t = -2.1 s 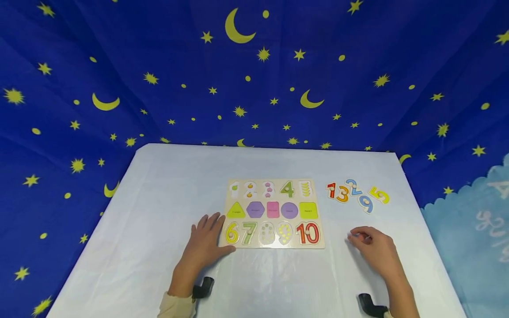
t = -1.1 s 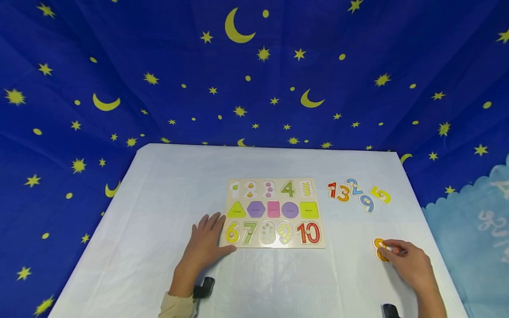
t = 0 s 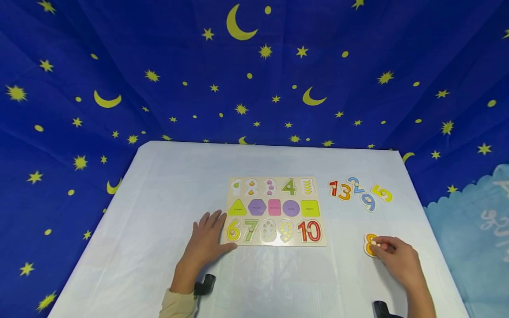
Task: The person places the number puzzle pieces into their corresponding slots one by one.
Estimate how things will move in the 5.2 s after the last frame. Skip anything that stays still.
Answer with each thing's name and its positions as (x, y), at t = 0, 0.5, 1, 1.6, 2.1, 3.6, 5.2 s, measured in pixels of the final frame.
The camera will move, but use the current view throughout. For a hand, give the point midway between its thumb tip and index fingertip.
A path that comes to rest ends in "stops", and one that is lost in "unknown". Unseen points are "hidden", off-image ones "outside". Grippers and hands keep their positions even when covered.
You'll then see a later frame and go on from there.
orange number 8 puzzle piece: (371, 245) (349, 239) (338, 234) (330, 231) (323, 231) (301, 229) (275, 229)
right hand: (373, 244) (350, 237) (339, 232) (331, 230) (323, 230) (301, 230) (274, 229)

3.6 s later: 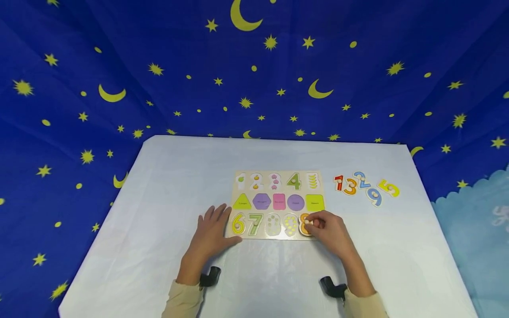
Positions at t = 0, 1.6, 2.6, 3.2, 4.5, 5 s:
orange number 8 puzzle piece: (305, 224) (280, 224) (273, 225) stops
right hand: (306, 225) (279, 224) (271, 225) (269, 224) (296, 214) (320, 209)

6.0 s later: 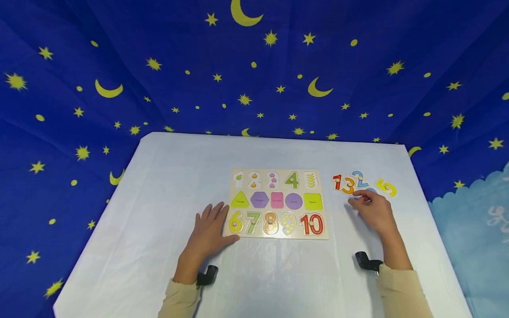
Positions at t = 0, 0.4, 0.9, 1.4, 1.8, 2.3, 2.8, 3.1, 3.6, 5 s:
orange number 3 puzzle piece: (348, 185) (348, 185) (348, 185) (348, 185) (348, 185) (348, 185) (347, 187) (342, 185) (333, 182) (305, 182)
right hand: (351, 197) (354, 195) (353, 191) (352, 187) (349, 185) (349, 185) (348, 185) (346, 184) (335, 181) (307, 181)

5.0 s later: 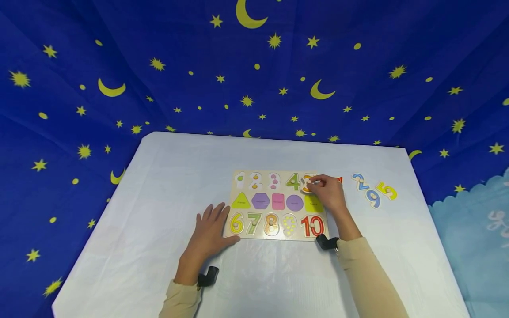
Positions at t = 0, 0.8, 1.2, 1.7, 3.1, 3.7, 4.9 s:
orange number 3 puzzle piece: (306, 184) (297, 184) (293, 184) (286, 183) (274, 182) stops
right hand: (308, 183) (298, 183) (295, 183) (287, 181) (274, 181) (275, 180) (301, 183)

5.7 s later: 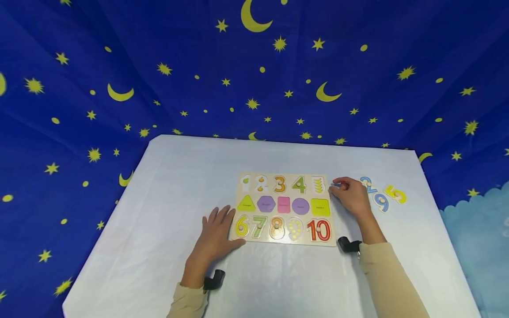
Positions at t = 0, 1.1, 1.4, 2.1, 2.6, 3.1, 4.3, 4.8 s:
red number 1 puzzle piece: (345, 187) (345, 187) (344, 187) (344, 187) (339, 186) (328, 185) (302, 184) (292, 185)
right hand: (331, 185) (345, 185) (345, 186) (345, 185) (339, 184) (327, 183) (301, 182) (291, 183)

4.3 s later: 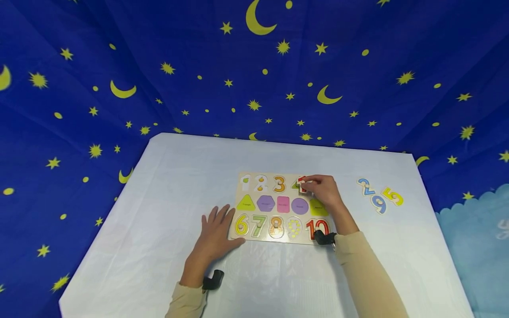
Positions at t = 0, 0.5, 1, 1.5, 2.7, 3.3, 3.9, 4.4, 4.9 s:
red number 1 puzzle piece: (302, 185) (293, 185) (284, 185) (276, 185) (259, 185) (251, 183) (245, 183) stops
right hand: (301, 182) (291, 183) (282, 183) (274, 182) (256, 182) (248, 181) (242, 183) (242, 182) (248, 180)

